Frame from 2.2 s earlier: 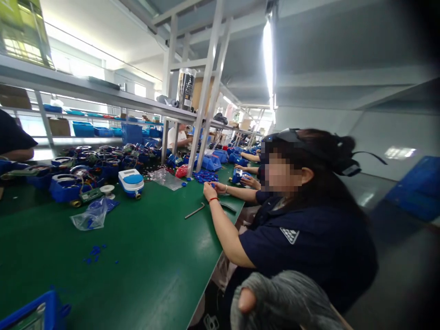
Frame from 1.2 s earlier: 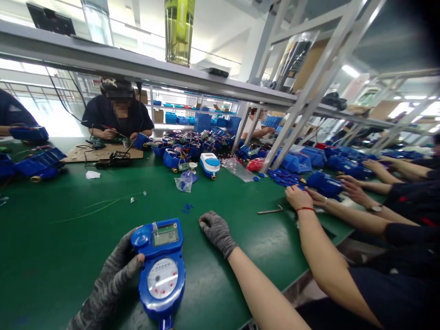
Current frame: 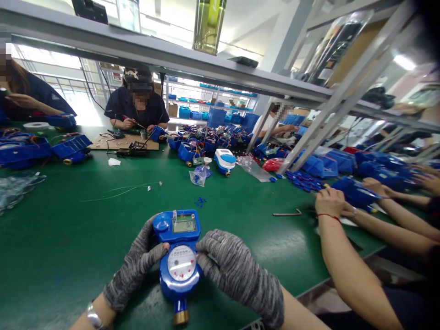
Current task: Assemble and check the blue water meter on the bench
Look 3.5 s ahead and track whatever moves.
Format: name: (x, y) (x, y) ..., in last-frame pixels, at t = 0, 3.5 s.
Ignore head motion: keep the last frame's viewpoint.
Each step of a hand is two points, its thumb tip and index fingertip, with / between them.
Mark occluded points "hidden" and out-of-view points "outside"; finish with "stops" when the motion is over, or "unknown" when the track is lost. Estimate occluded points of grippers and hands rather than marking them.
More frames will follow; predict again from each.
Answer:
blue water meter with brass fittings: (180, 255) (173, 248)
left hand: (167, 240)/(160, 216) (157, 234)/(157, 216)
right hand: (198, 255)/(196, 251) (167, 250)/(165, 251)

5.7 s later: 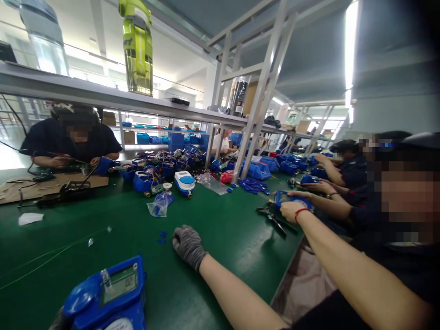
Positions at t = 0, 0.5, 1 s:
blue water meter with brass fittings: hidden (113, 319) (112, 328)
right hand: (175, 239)/(175, 238) (174, 241)/(173, 242) (156, 269)/(154, 271)

